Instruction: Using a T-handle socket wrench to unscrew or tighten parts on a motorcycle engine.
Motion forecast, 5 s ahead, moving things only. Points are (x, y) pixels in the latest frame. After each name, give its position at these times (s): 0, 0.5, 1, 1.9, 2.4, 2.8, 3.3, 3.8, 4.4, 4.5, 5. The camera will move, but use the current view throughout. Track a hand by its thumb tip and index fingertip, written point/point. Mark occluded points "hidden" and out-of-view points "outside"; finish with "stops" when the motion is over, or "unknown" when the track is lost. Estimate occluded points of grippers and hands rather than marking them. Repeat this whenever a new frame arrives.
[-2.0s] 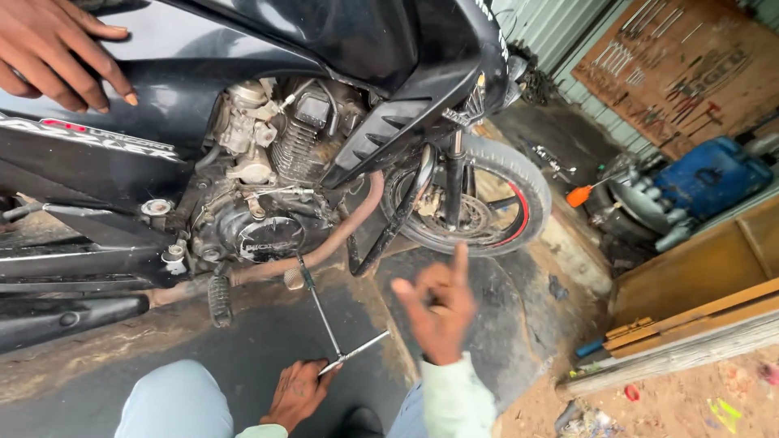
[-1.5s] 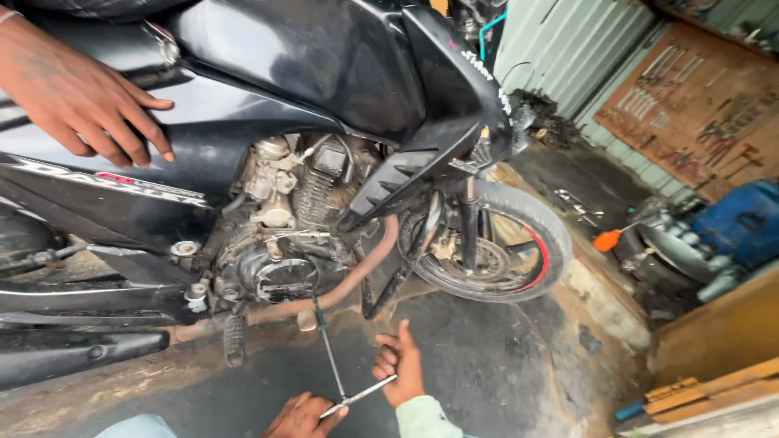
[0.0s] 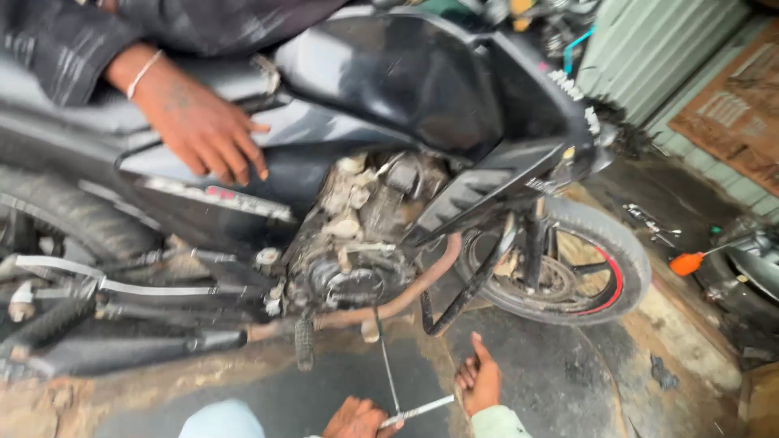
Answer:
left hand: (397, 423)/(382, 420) outside (416, 434)/outside (424, 428)/(404, 437) (414, 428)/(410, 428) (412, 433)/(406, 435) (434, 436)/(433, 431) (438, 416)/outside (422, 392)/(446, 409) (421, 387)/(448, 405) (426, 392)/(436, 393)
right hand: (477, 341)/(473, 340) (469, 333)/(459, 363) (475, 333)/(467, 364) (471, 329)/(465, 359) (462, 333)/(460, 360) (457, 333)/(459, 361) (403, 344)/(416, 367) (319, 394)/(356, 402) (298, 427)/(324, 425) (305, 415)/(327, 417) (422, 426)/(417, 437)

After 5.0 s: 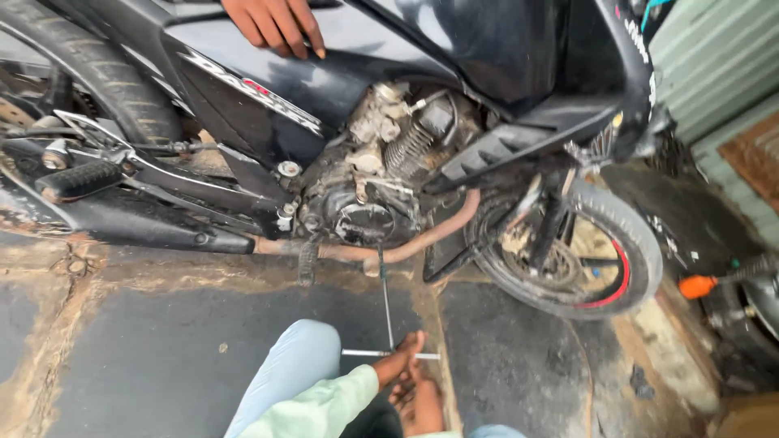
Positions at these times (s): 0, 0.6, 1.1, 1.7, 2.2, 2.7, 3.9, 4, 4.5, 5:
metal T-handle socket wrench: (387, 310) (386, 306) (389, 310) (388, 313) (389, 310) (391, 305) (388, 295) (388, 299) (390, 304) (371, 317)
left hand: (425, 331)/(433, 336) (403, 348)/(386, 349) (373, 396)/(359, 375) (347, 358)/(348, 353) (345, 363)/(335, 350) (387, 312)/(391, 326) (400, 309)/(387, 321) (404, 319)/(392, 322) (397, 331)/(392, 325) (377, 349)/(371, 353)
right hand: (415, 360)/(408, 369) (379, 345)/(382, 347) (384, 349)/(386, 351) (381, 353)/(386, 351) (382, 354)/(394, 347) (392, 355)/(408, 330) (374, 339)/(383, 336) (376, 342)/(387, 337) (388, 377)/(388, 379) (422, 361)/(418, 369)

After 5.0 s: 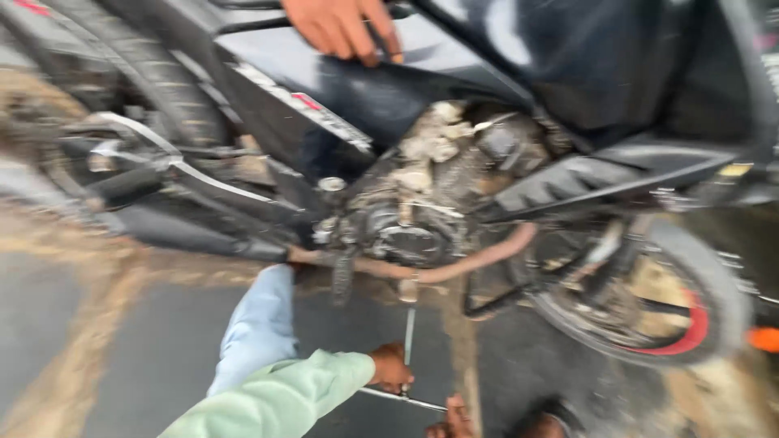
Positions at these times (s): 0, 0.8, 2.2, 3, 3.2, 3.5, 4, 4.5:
metal T-handle socket wrench: (409, 337) (424, 338) (425, 334) (425, 333) (428, 331) (431, 333) (431, 333) (423, 335)
left hand: (413, 375)/(406, 378) (424, 399)/(392, 384) (436, 389)/(428, 392) (436, 386)/(432, 389) (441, 383)/(428, 384) (442, 379)/(429, 381) (442, 365)/(428, 378) (430, 375)/(413, 377)
right hand: (457, 392)/(451, 397) (481, 400)/(459, 394) (379, 415)/(384, 390) (446, 392)/(414, 393) (446, 386)/(429, 384) (444, 387)/(440, 391) (418, 395)/(422, 371) (398, 384)/(396, 375)

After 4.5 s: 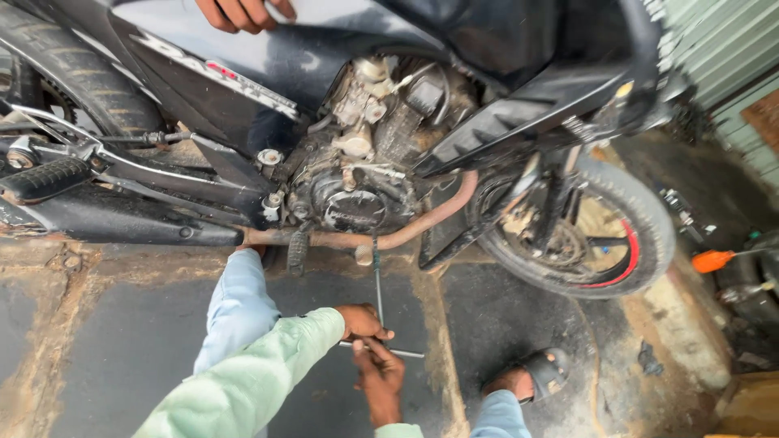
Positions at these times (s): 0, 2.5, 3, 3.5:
metal T-handle socket wrench: (379, 298) (433, 285) (409, 255) (420, 288)
left hand: (391, 335)/(376, 340) (521, 200)/(515, 185) (455, 152)/(444, 149) (431, 299)/(422, 304)

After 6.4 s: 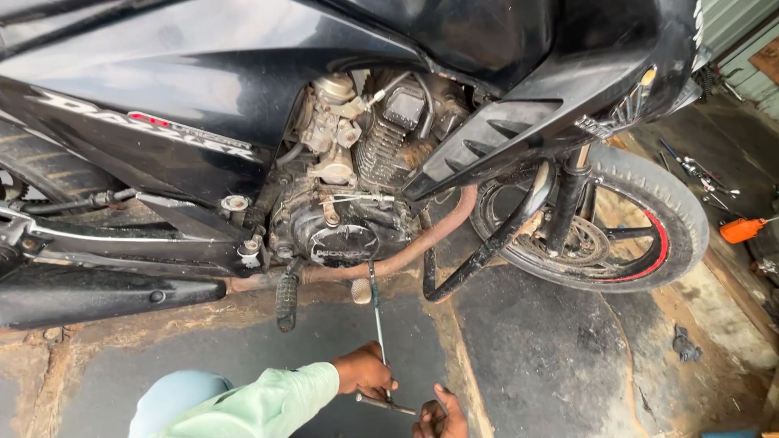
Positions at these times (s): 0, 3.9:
right hand: (422, 411)/(435, 390) (558, 313)/(621, 284)

